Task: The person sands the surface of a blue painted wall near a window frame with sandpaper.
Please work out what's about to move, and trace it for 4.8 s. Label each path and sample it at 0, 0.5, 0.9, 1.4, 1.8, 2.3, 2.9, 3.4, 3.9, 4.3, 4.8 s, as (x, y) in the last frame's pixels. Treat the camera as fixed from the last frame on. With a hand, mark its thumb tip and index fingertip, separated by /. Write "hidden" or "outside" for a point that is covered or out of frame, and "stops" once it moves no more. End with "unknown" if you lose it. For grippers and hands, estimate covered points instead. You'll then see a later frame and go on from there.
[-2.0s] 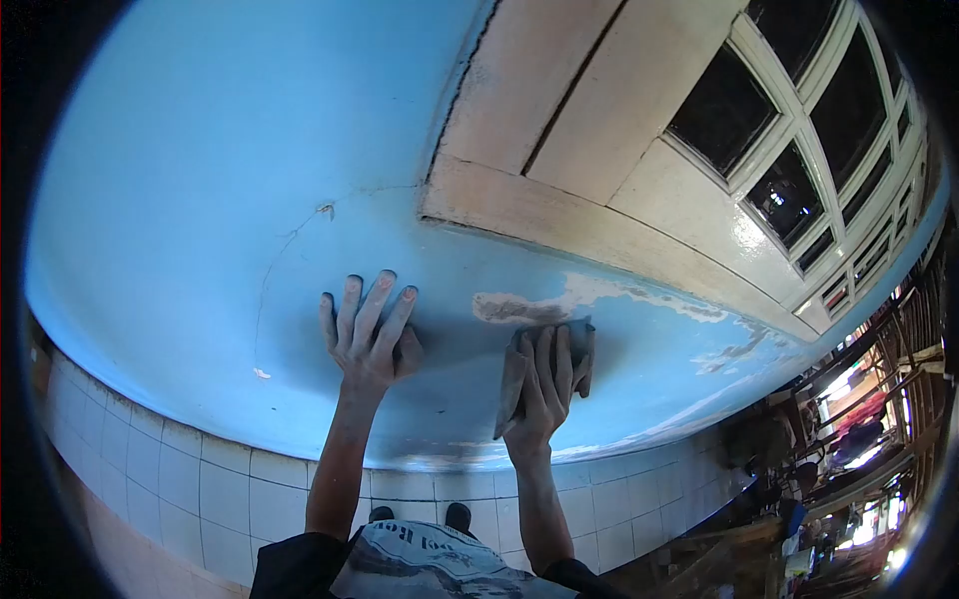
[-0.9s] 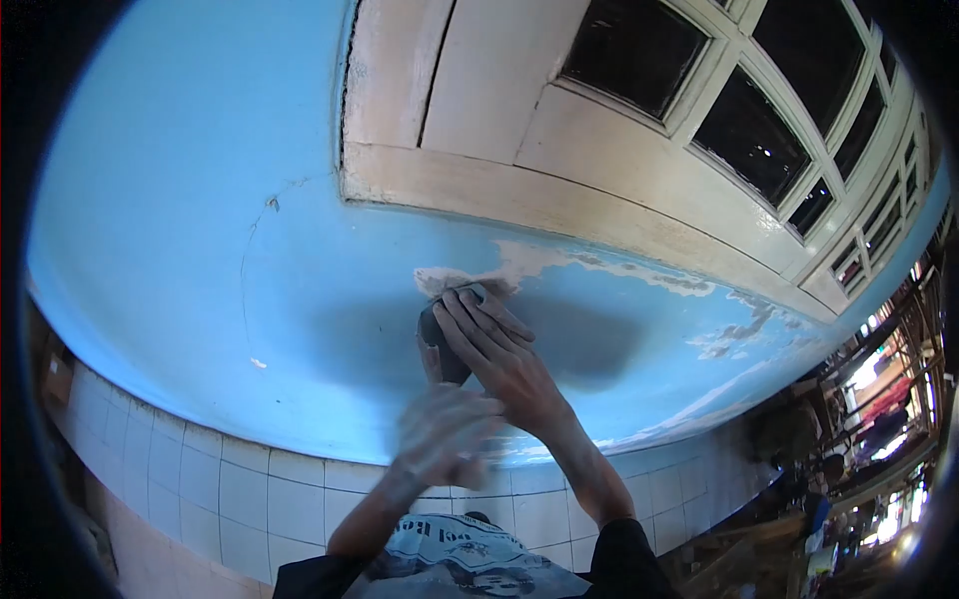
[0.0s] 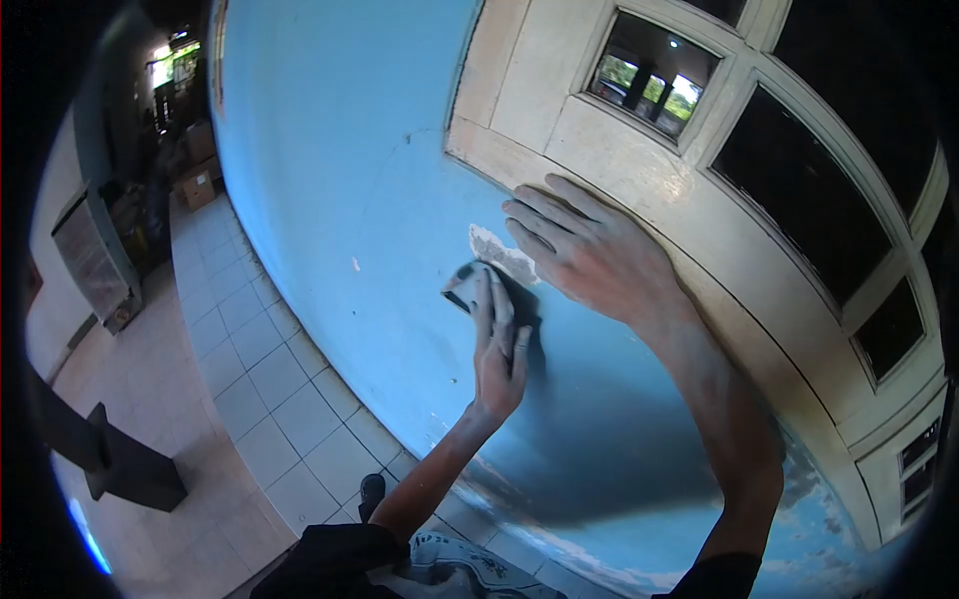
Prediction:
folded gray sandpaper sheet: (482, 297) (474, 277) (482, 289) (482, 288) (473, 279) (502, 312) (471, 305) (469, 319) (461, 255) (486, 308) (465, 264)
left hand: (516, 325)/(496, 281) (511, 310)/(501, 266) (511, 318)/(508, 277) (508, 324)/(511, 281) (505, 317)/(509, 279) (529, 342)/(529, 302) (498, 325)/(486, 290) (493, 340)/(476, 300) (505, 284)/(502, 254) (513, 327)/(511, 299) (507, 289)/(503, 251)
right hand: (548, 253)/(524, 221) (544, 242)/(527, 218) (561, 226)/(542, 202) (546, 227)/(535, 212) (529, 229)/(520, 216) (527, 229)/(517, 218) (522, 229)/(515, 218) (521, 230)/(512, 219) (517, 230)/(509, 217) (502, 226)/(502, 220) (493, 218)/(488, 210)

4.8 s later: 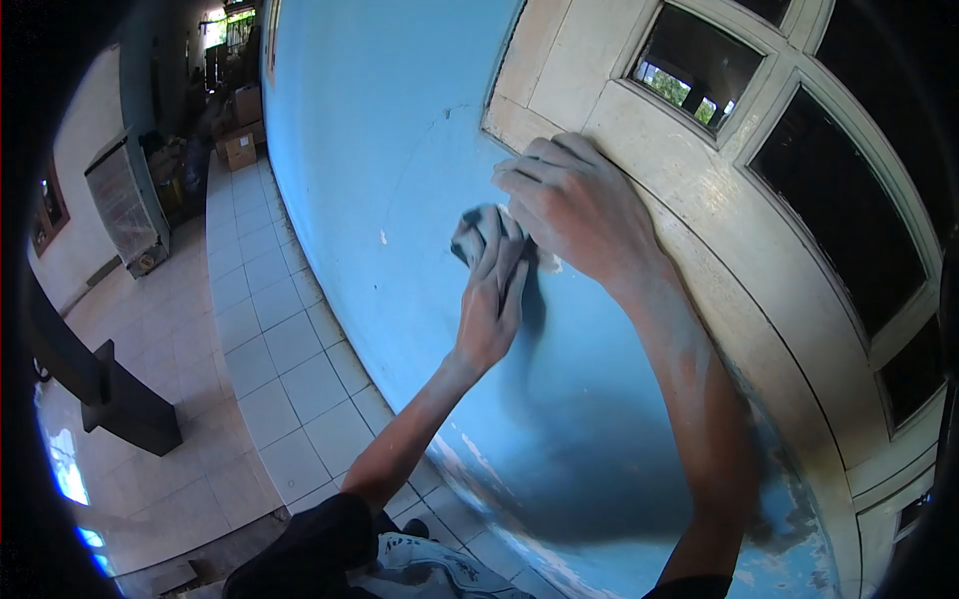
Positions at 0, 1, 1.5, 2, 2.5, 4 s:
folded gray sandpaper sheet: (489, 243) (524, 243) (562, 290) (562, 317) (481, 177) (460, 155)
left hand: (528, 274)/(529, 235) (568, 284)/(567, 242) (608, 338)/(593, 277) (610, 356)/(575, 282) (516, 189)/(485, 150) (504, 161)/(469, 122)
right hand: (520, 195)/(516, 186) (646, 224)/(637, 211) (639, 216)/(633, 208) (636, 220)/(635, 213) (630, 224)/(628, 209) (619, 225)/(618, 215)

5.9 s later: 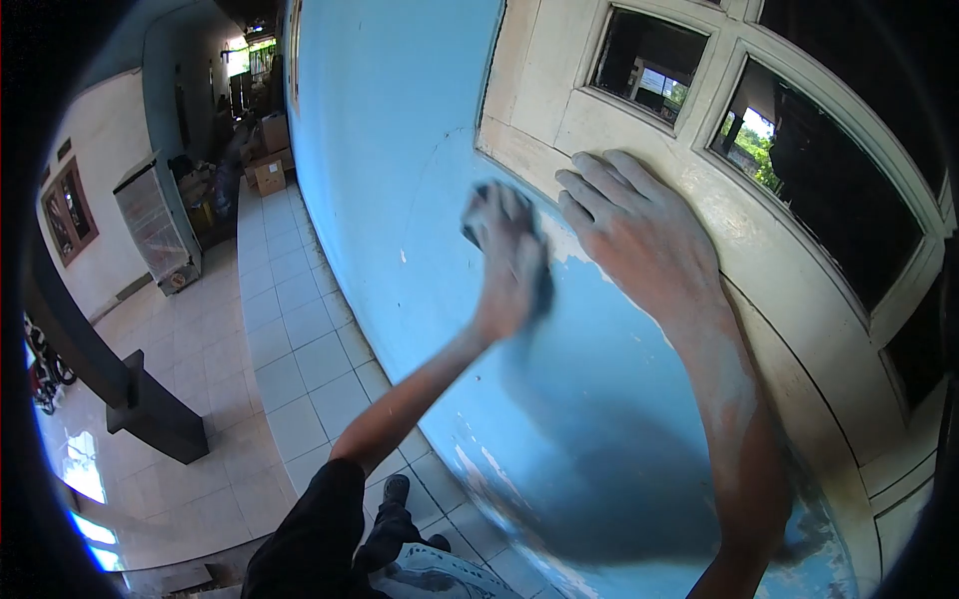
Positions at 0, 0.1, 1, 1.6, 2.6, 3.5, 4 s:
folded gray sandpaper sheet: (499, 222) (471, 183) (501, 247) (472, 192) (473, 184) (477, 185) (487, 195)
left hand: (534, 239)/(497, 189) (498, 194)/(481, 180) (543, 281)/(519, 223) (470, 209)/(475, 175) (472, 190)/(477, 155) (518, 195)/(468, 154) (545, 230)/(489, 145)
right hand: (598, 223)/(579, 190) (597, 223)/(583, 191) (590, 225)/(588, 207) (574, 226)/(593, 216) (570, 225)/(589, 218) (571, 197)/(557, 153) (575, 195)/(564, 153)

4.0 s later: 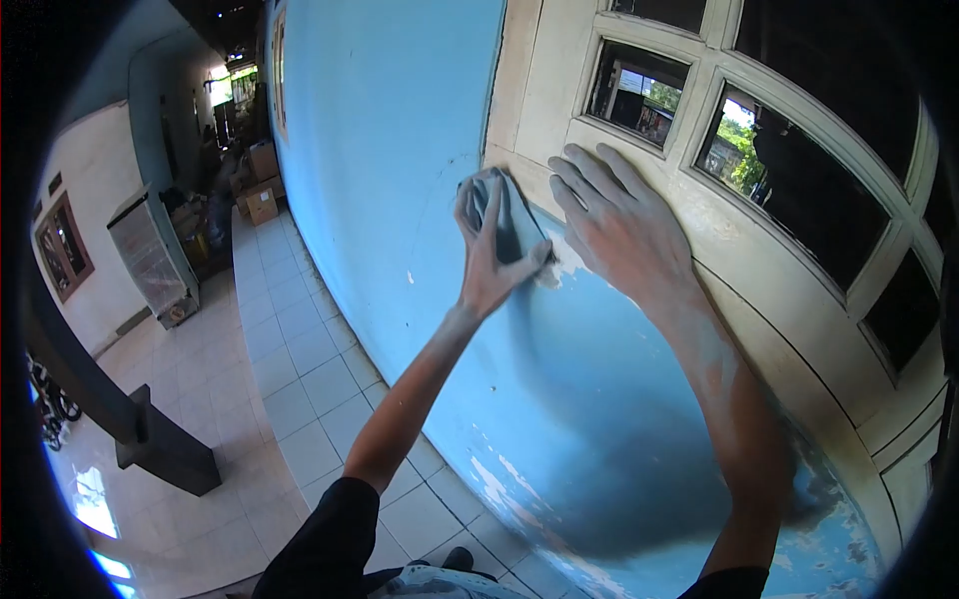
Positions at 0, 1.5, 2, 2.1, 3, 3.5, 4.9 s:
folded gray sandpaper sheet: (498, 217) (523, 263) (479, 175) (500, 221) (504, 223) (468, 158) (493, 235)
left hand: (552, 245)/(496, 171) (555, 270)/(510, 221) (517, 188)/(470, 154) (537, 239)/(490, 197) (539, 233)/(494, 194) (501, 168)/(454, 138) (529, 243)/(483, 201)

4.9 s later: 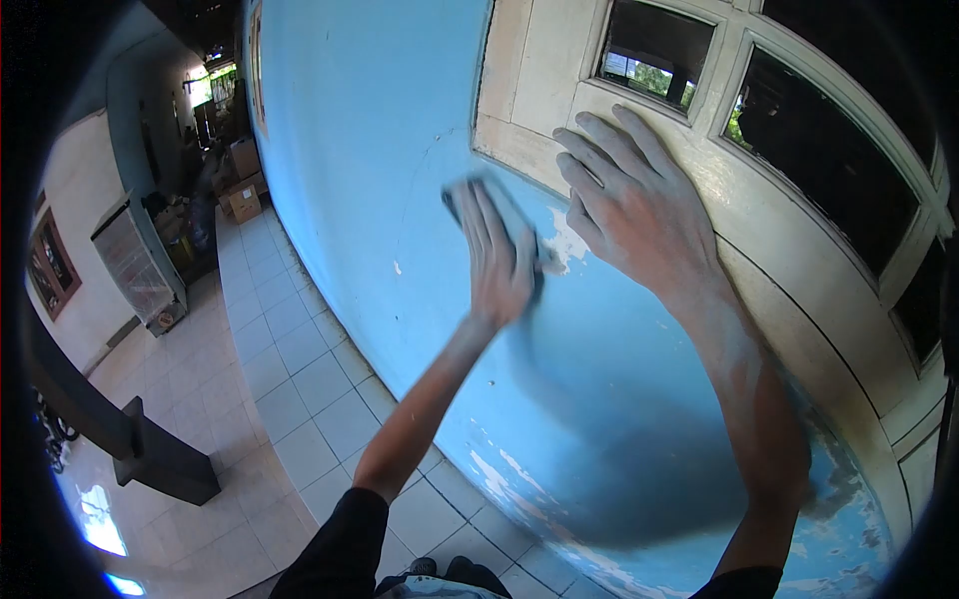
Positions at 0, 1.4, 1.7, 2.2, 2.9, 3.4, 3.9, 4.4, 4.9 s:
folded gray sandpaper sheet: (489, 217) (495, 281) (510, 243) (510, 239) (511, 233) (514, 284) (510, 235) (483, 187) (481, 169)
left hand: (529, 225)/(475, 180) (526, 304)/(492, 256) (536, 277)/(501, 219) unknown

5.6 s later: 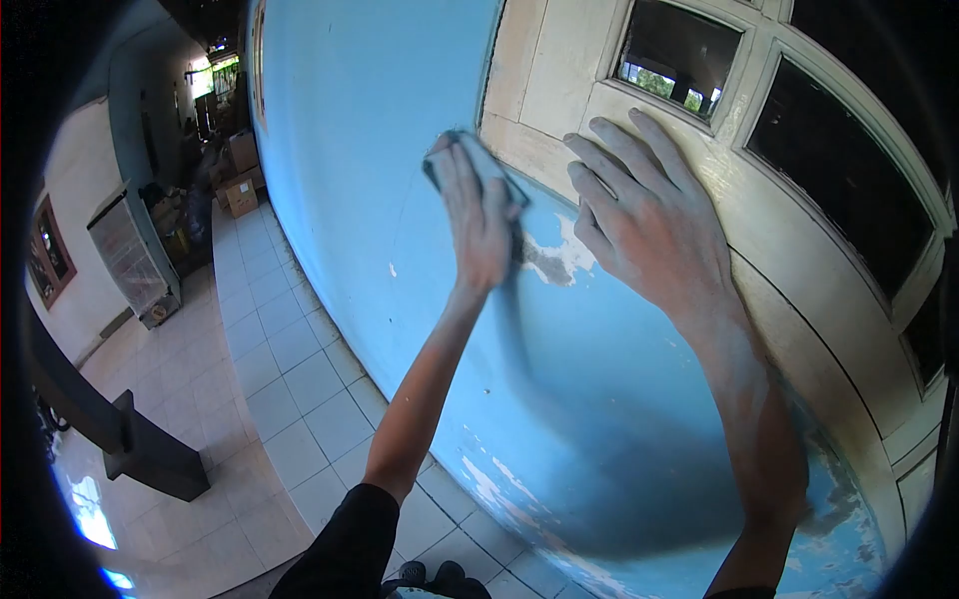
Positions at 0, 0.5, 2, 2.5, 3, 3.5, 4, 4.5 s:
folded gray sandpaper sheet: (472, 174) (495, 221) (502, 269) (477, 214) (498, 284) (475, 252) (491, 289) (483, 265)
left hand: (524, 199)/(474, 152) (542, 235)/(482, 185) (521, 321)/(522, 244) (493, 265)/(499, 187) (511, 335)/(521, 269) (496, 296)/(499, 236) (504, 338)/(517, 277) (494, 304)/(507, 252)
right hand: (585, 203)/(585, 169) (587, 202)/(591, 172) (608, 208)/(598, 152) (571, 531)/(586, 513) (627, 496)/(652, 485) (642, 442)/(679, 430) (615, 451)/(651, 450) (594, 421)/(618, 407)

